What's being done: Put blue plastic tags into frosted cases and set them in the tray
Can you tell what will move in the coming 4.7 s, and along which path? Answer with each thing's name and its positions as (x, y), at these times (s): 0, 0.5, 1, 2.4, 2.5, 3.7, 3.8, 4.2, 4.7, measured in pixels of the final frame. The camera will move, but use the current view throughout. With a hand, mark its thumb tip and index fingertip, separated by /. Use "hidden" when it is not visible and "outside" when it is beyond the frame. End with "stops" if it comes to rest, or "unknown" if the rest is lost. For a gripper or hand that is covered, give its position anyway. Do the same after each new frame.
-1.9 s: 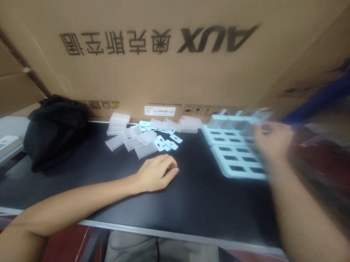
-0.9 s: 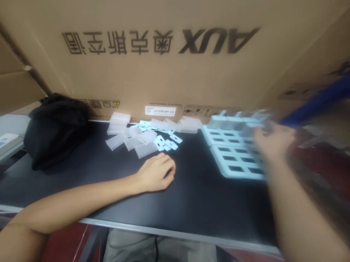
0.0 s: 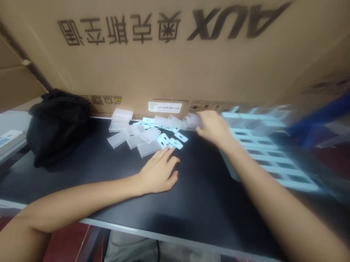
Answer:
frosted plastic case: (192, 121) (181, 133) (186, 148) (187, 161) (186, 161) hidden hidden (182, 164) (187, 159)
blue slotted plastic lid: (176, 143) (176, 143) (171, 150) (177, 167) (177, 167) (176, 168) (176, 168) (175, 168) (172, 165)
left hand: (176, 172)/(177, 163) (177, 172)/(178, 166) (177, 172)/(178, 165) (178, 172)/(176, 161) (178, 172)/(177, 161) (178, 172)/(177, 162) (177, 172)/(177, 163) (177, 172)/(176, 163) (179, 170)/(173, 156)
right hand: (198, 126)/(196, 114) (186, 140)/(187, 135) (190, 153)/(191, 149) (195, 163)/(195, 163) (193, 163)/(193, 163) unknown

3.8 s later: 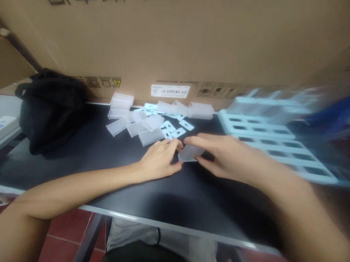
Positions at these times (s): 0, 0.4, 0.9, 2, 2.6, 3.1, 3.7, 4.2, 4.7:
frosted plastic case: hidden (189, 153) (192, 146) (184, 161) (187, 160) (185, 157) (192, 143) (243, 127) (286, 114)
blue slotted plastic lid: (180, 157) (180, 157) (176, 153) (190, 157) (191, 154) (186, 151) (196, 135) hidden hidden
blue plastic stick tag: hidden hidden hidden hidden (187, 104) (197, 138) (200, 129) hidden hidden
left hand: (181, 162)/(181, 152) (180, 161)/(180, 152) (183, 159)/(177, 144) (189, 168)/(187, 157) (183, 166)/(185, 149) (183, 164)/(181, 145) (184, 158)/(178, 138) (184, 163)/(186, 158) (183, 162)/(185, 160)

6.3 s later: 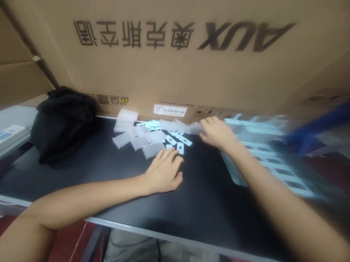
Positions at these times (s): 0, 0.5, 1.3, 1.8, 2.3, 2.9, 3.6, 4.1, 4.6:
frosted plastic case: (196, 128) (211, 151) (202, 169) (195, 168) (195, 170) (208, 157) (205, 158) (203, 156) (192, 169)
blue slotted plastic lid: (180, 148) (191, 175) (186, 174) (183, 174) (182, 174) (182, 160) (181, 154) (179, 151) (191, 164)
left hand: (182, 172)/(182, 162) (186, 179)/(183, 171) (185, 182)/(183, 167) (187, 183)/(184, 167) (186, 182)/(183, 167) (187, 168)/(176, 152) (185, 161)/(178, 147) (182, 152)/(172, 147) (190, 173)/(196, 165)
right hand: (203, 132)/(202, 127) (210, 155)/(208, 151) (204, 178)/(203, 178) (198, 176)/(197, 175) (199, 177)/(195, 177) (204, 163)/(201, 147) (197, 162)/(198, 151) (189, 160)/(194, 149) (166, 122)/(164, 122)

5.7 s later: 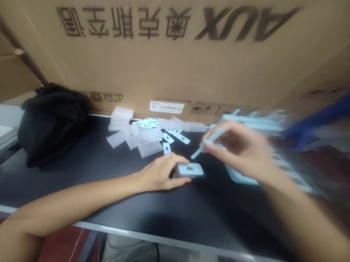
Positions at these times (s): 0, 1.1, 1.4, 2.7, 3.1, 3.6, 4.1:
frosted plastic case: (186, 174) (184, 168) (205, 153) hidden (273, 140) stops
blue slotted plastic lid: (190, 169) (186, 162) (215, 144) hidden (279, 135) stops
blue plastic stick tag: (207, 143) (191, 159) (220, 140) hidden (289, 130) stops
frosted plastic case: (195, 127) (195, 127) (195, 127) (195, 127) (191, 127) (205, 133) (192, 163)
blue slotted plastic lid: (167, 148) (167, 148) (167, 148) (167, 147) (178, 157) (184, 171) (184, 171)
left hand: (189, 183)/(187, 163) (186, 173)/(183, 161) (187, 175)/(184, 162) (178, 172)/(176, 166) (179, 175)/(178, 172) (179, 178)/(180, 168) (179, 176)/(181, 161)
right hand: (204, 144)/(213, 143) (177, 171)/(179, 149) (202, 150)/(210, 138) (246, 132)/(264, 121) (196, 132)/(193, 121) (204, 133)/(207, 131) (194, 165)/(194, 164)

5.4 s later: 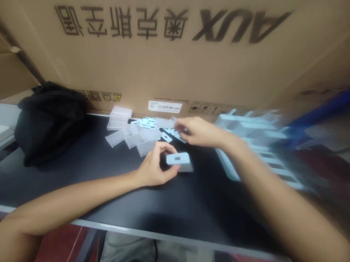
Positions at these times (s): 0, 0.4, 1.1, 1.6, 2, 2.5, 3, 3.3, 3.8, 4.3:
frosted plastic case: (183, 164) (173, 167) (179, 164) (179, 163) (181, 164) (181, 163) (244, 138) (250, 141) (255, 142) (260, 139)
blue slotted plastic lid: (178, 159) (182, 164) (183, 160) (183, 159) (184, 159) (183, 156) (249, 134) (258, 136) (261, 135) (265, 133)
blue plastic stick tag: hidden (149, 119) (157, 105) (178, 114) (200, 148) (187, 153) (255, 131) hidden hidden hidden
left hand: (178, 167)/(172, 150) (181, 173)/(179, 159) (180, 171)/(178, 156) (181, 171)/(178, 156) (181, 171)/(178, 155) (180, 168)/(177, 158) (183, 167)/(178, 160) (182, 169)/(179, 167) (179, 170)/(178, 171) (176, 170)/(177, 166)
right hand: (183, 134)/(176, 133) (155, 120)/(149, 118) (161, 109)/(158, 109) (181, 111)/(185, 101) (208, 144)/(210, 132) (181, 161)/(179, 147) (228, 134)/(240, 124) (247, 135)/(256, 135) (248, 135)/(252, 133) (210, 133)/(212, 126)

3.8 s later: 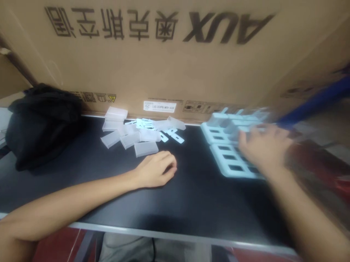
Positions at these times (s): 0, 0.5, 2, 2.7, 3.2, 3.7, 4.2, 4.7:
frosted plastic case: (177, 124) (177, 124) (198, 151) (186, 163) (182, 167) (183, 155) (167, 161) (169, 165)
blue slotted plastic lid: hidden hidden (180, 168) (178, 172) (173, 171) (165, 157) (180, 162) (181, 164)
left hand: (174, 168)/(173, 170) (172, 169)/(173, 165) (176, 173)/(173, 168) (176, 177)/(174, 162) (176, 176)/(171, 163) (174, 165)/(168, 149) (175, 167)/(169, 152) (171, 171)/(176, 156)
right hand: (238, 132)/(243, 131) (203, 131)/(205, 124) (199, 156)/(202, 153) (193, 167)/(181, 154) (186, 171)/(174, 165) (186, 155)/(182, 152) (156, 123)/(151, 120) (154, 123)/(150, 122)

